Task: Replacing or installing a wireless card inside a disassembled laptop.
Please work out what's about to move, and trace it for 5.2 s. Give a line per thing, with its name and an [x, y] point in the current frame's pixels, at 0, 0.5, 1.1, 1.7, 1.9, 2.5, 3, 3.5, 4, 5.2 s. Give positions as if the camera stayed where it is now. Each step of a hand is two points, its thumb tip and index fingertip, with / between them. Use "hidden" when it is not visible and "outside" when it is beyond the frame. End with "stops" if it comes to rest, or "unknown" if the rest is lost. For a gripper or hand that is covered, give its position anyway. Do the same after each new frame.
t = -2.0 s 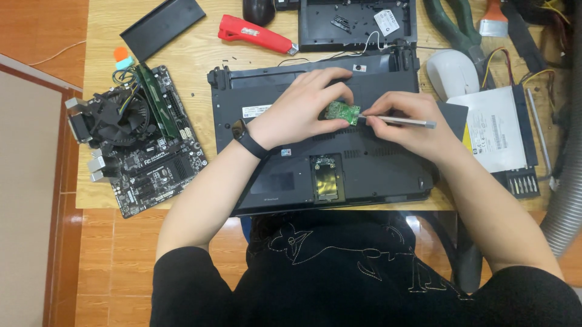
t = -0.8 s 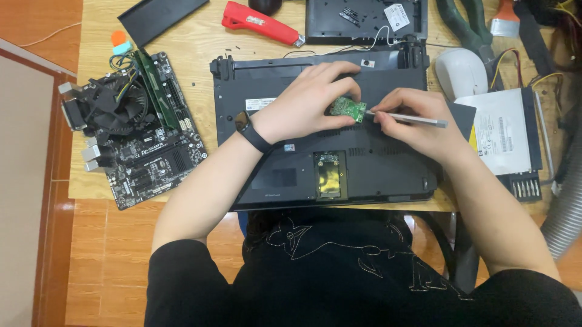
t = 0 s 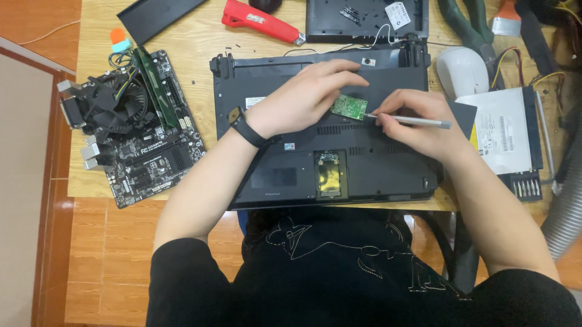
small green wireless card: [349, 107] [354, 111] [355, 111] [354, 113] [355, 113] [356, 113] [356, 113] [356, 114] [357, 108] [362, 107]
silver precision screwdriver: [409, 120] [411, 124] [413, 115] [406, 117] [407, 115] [409, 116] [408, 116] [407, 116] [414, 116] [431, 100]
left hand: [339, 97]/[361, 84] [342, 107]/[364, 93] [344, 118]/[362, 95] [347, 123]/[360, 100] [348, 123]/[360, 100] [348, 123]/[360, 101] [349, 124]/[360, 100] [349, 119]/[363, 95] [350, 114]/[367, 83] [351, 107]/[349, 89]
right hand: [381, 120]/[382, 117] [381, 124]/[383, 121] [385, 112]/[385, 109] [378, 115]/[379, 107] [378, 115]/[379, 106] [379, 115]/[380, 108] [379, 115]/[380, 107] [380, 113]/[380, 107] [386, 110]/[387, 110] [409, 87]/[401, 79]

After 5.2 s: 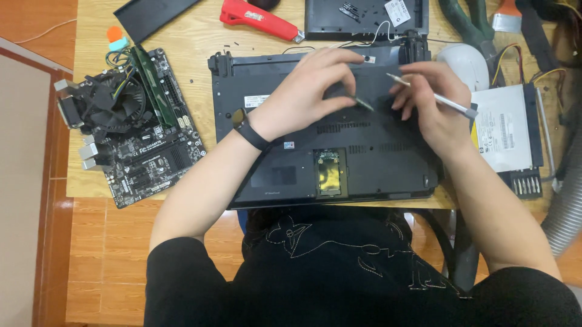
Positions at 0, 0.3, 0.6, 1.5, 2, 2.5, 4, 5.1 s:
small green wireless card: [363, 104] [369, 83] [372, 93] [361, 93] [362, 100] stops
silver precision screwdriver: [433, 95] [418, 97] [418, 99] [430, 97] [418, 106] [415, 104] [415, 99] [413, 99]
left hand: [352, 103]/[349, 85] [356, 76]/[356, 71] [366, 89]/[376, 73] [361, 115]/[363, 69] [357, 121]/[364, 81] [358, 121]/[360, 86] stops
right hand: [410, 82]/[402, 75] [393, 93]/[392, 70] [391, 96]/[391, 88] [408, 83]/[402, 86] [386, 104]/[389, 102] [384, 103]/[386, 103] [386, 98]/[385, 99] [383, 97]/[383, 98]

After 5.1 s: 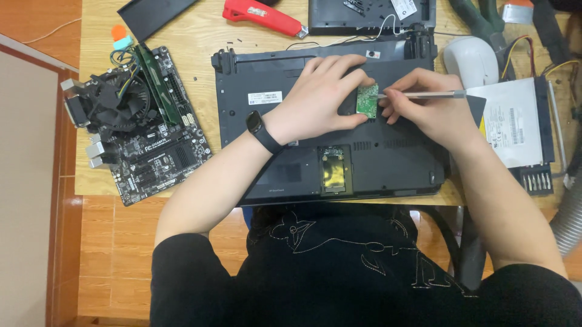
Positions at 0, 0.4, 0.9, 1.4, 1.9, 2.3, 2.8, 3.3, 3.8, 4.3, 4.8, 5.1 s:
small green wireless card: [367, 100] [368, 100] [368, 100] [368, 100] [369, 100] [370, 76] [362, 82] [335, 66] [332, 142] [334, 169] [336, 179] [335, 180]
silver precision screwdriver: [422, 94] [424, 95] [424, 95] [423, 96] [425, 97] [416, 93] [423, 93] [455, 71] [429, 99] stops
left hand: [361, 120]/[368, 83] [361, 120]/[369, 84] [362, 120]/[369, 84] [362, 121]/[368, 84] [363, 119]/[370, 81] [372, 95]/[379, 49] [358, 64]/[369, 65] [321, 59]/[344, 39] [335, 163]/[337, 129] [330, 176]/[334, 146] [333, 171]/[338, 150] [329, 188]/[331, 166]
right hand: [391, 93]/[391, 94] [392, 93]/[392, 95] [393, 93]/[393, 95] [393, 94]/[393, 96] [397, 92]/[394, 93] [391, 90]/[383, 85] [393, 90]/[394, 86] [473, 65]/[467, 57] [350, 125]/[340, 124] [348, 163]/[342, 152] [351, 170]/[345, 159] [345, 178]/[340, 163]

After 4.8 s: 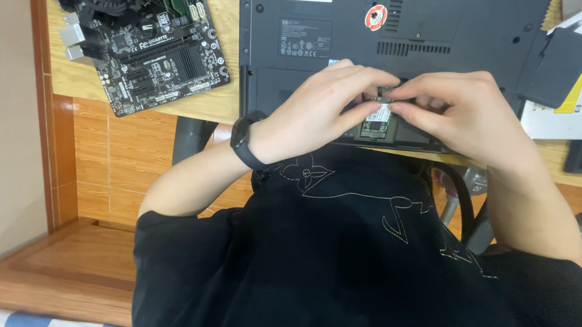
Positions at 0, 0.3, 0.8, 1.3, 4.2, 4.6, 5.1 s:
white and black antenna wires: hidden hidden hidden hidden hidden [398, 18] [386, 33]
left hand: [379, 108]/[396, 79] [368, 128]/[379, 101] [361, 149]/[365, 118] [363, 155]/[372, 118] [364, 154]/[378, 119] stops
right hand: [399, 110]/[394, 93] [390, 119]/[389, 98] [382, 124]/[376, 101] [390, 128]/[377, 105] unknown

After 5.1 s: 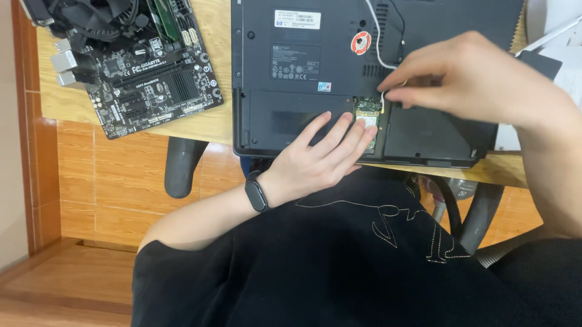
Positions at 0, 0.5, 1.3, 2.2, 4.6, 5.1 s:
small green wireless card: [366, 127] [368, 129] [368, 129] [367, 130] [365, 140] [363, 139]
silver precision screwdriver: [547, 37] [547, 37] [547, 37] [547, 37] [538, 63] hidden
white and black antenna wires: [378, 45] [356, 53] [360, 59] [373, 48] stops
left hand: [358, 159]/[371, 126] [364, 161]/[364, 130] [360, 157]/[362, 129] [363, 160]/[365, 120] [361, 171]/[363, 133] [361, 169]/[361, 132]
right hand: [393, 102]/[389, 84] [371, 110]/[372, 93] [378, 105]/[368, 88] [409, 108]/[401, 93] outside unknown

